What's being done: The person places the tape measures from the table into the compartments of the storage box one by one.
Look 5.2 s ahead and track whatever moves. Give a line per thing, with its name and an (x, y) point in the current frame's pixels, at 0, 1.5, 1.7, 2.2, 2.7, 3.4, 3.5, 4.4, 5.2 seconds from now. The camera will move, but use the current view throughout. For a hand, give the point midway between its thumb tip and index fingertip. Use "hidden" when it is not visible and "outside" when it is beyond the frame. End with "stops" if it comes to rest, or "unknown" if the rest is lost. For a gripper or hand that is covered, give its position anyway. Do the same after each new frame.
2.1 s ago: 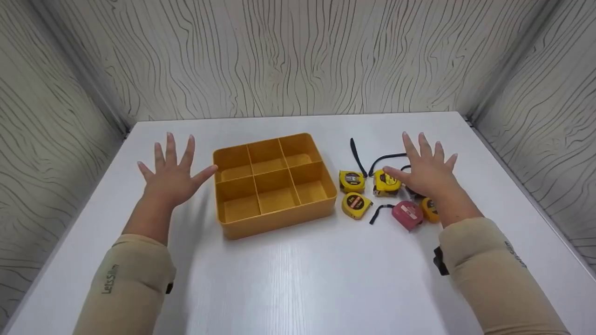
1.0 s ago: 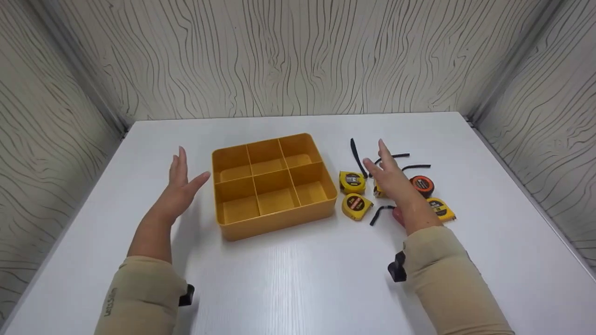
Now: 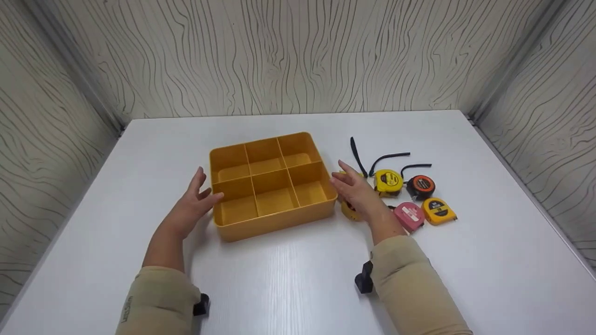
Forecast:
yellow six-compartment storage box: (272, 184) (274, 186) (275, 186) (275, 190) (276, 194) (279, 199) stops
left hand: (220, 187) (228, 197) (229, 197) (230, 199) (229, 203) (232, 208) (232, 208) (233, 200) unknown
right hand: (341, 177) (335, 189) (334, 189) (336, 189) (336, 196) (340, 202) (340, 202) (343, 201) (367, 199)

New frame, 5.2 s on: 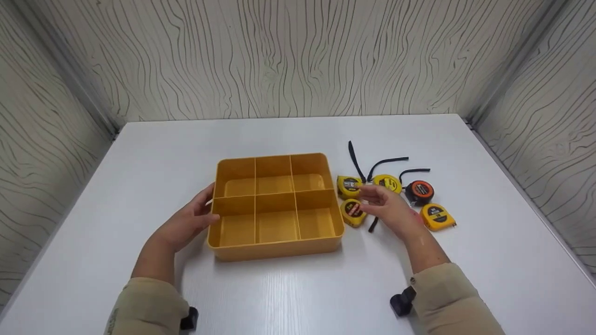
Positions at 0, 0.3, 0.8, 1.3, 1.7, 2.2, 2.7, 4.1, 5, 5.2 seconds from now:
small yellow tape measure with black and red label: (353, 211) (353, 211) (354, 211) (353, 211) (353, 211) (355, 208) (356, 200) (326, 173) (312, 171) (311, 174)
right hand: (366, 205) (364, 212) (360, 218) (358, 219) (358, 219) (359, 216) (361, 208) (333, 181) (319, 179) (317, 181)

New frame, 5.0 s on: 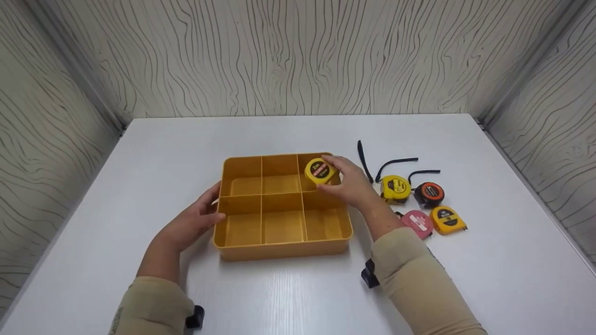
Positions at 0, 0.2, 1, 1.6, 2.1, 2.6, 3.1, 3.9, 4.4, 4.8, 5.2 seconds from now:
small yellow tape measure with black and red label: (319, 171) (318, 173) (318, 172) (315, 187) stops
right hand: (326, 179) (324, 181) (323, 180) (324, 179) (334, 172) (350, 171) (356, 176) (357, 187) stops

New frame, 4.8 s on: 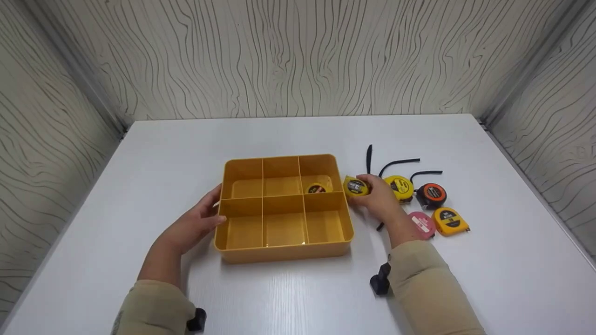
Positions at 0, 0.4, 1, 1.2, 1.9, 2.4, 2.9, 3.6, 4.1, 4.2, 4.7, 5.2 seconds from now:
yellow 3 m tape measure with grey label and strap: (357, 187) (356, 182) (360, 169) (359, 166) (356, 155) (348, 152) (338, 158) (332, 175) (328, 188) (328, 190) (328, 198) (328, 207)
right hand: (359, 195) (359, 191) (362, 177) (362, 173) (358, 164) (351, 161) (341, 167) (334, 183) (331, 196) (331, 198) (330, 206) (330, 215)

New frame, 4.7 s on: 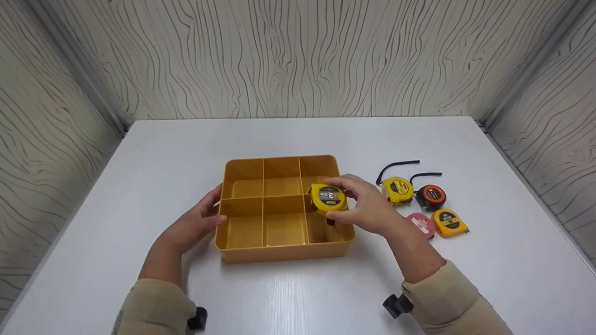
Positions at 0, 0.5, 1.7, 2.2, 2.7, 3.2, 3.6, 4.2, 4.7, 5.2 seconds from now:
yellow 3 m tape measure with grey label and strap: (329, 198) (328, 207) (324, 219) (322, 221) (323, 231) stops
right hand: (330, 206) (330, 215) (328, 227) (325, 229) (326, 226) (326, 223) (336, 213) (367, 189) (393, 180) (404, 189)

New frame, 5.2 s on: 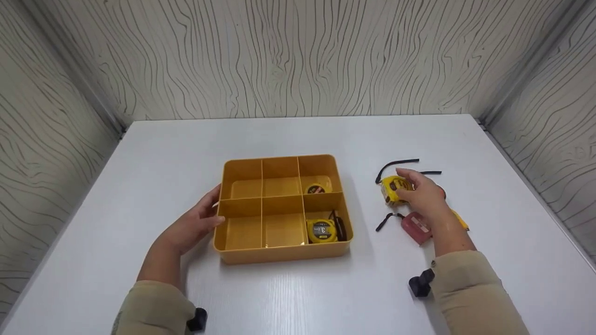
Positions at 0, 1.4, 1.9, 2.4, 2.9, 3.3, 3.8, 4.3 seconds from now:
yellow tape measure with yellow label and strap: (396, 189) (388, 189) (384, 190) (382, 190) (382, 190) (383, 184) (382, 172) (385, 153)
right hand: (404, 188) (397, 195) (392, 196) (388, 199) (389, 199) (390, 194) (390, 180) (394, 162)

